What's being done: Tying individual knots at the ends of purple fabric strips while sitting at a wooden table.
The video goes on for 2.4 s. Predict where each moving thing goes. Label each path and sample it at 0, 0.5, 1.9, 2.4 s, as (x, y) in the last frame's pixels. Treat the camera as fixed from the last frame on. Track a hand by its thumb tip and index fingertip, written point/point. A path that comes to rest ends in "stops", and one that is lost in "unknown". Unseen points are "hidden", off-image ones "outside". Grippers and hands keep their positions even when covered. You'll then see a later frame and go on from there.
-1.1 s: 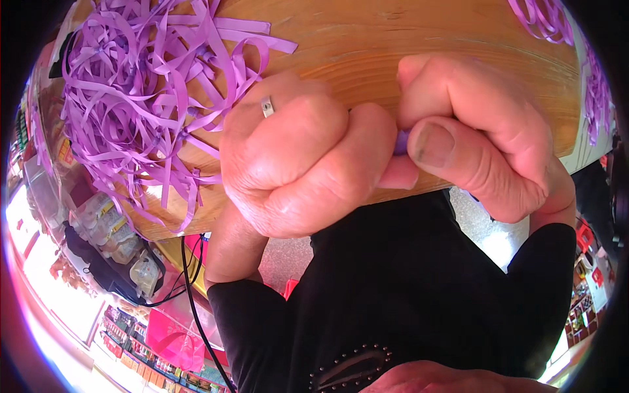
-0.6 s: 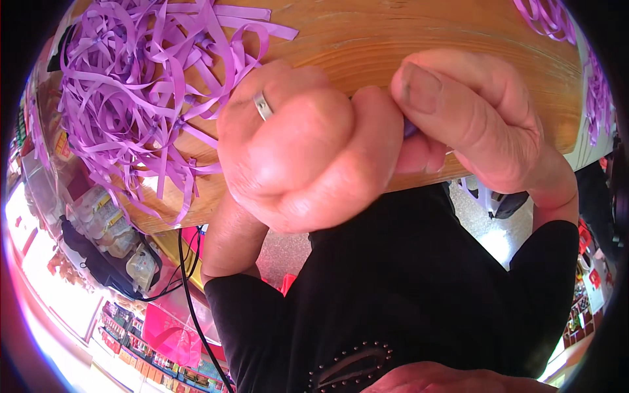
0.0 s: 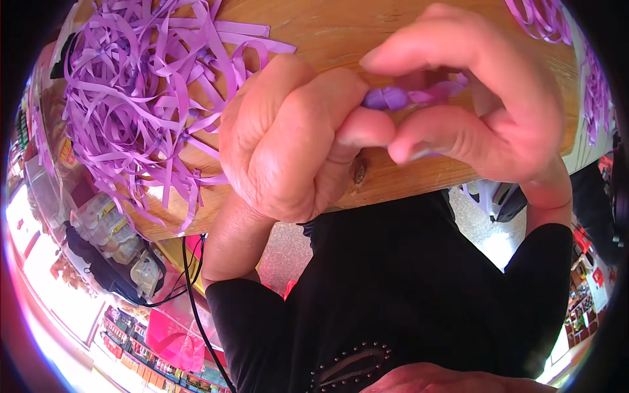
purple ribbon strip with bead: (395, 98) (402, 93) (403, 91) (393, 82)
left hand: (397, 126)/(355, 77) (400, 132)/(376, 90) (393, 136)/(392, 74) (378, 115)/(378, 77)
right hand: (480, 110)/(398, 135) (522, 155)/(451, 117) (440, 133)/(393, 83) (421, 86)/(400, 69)

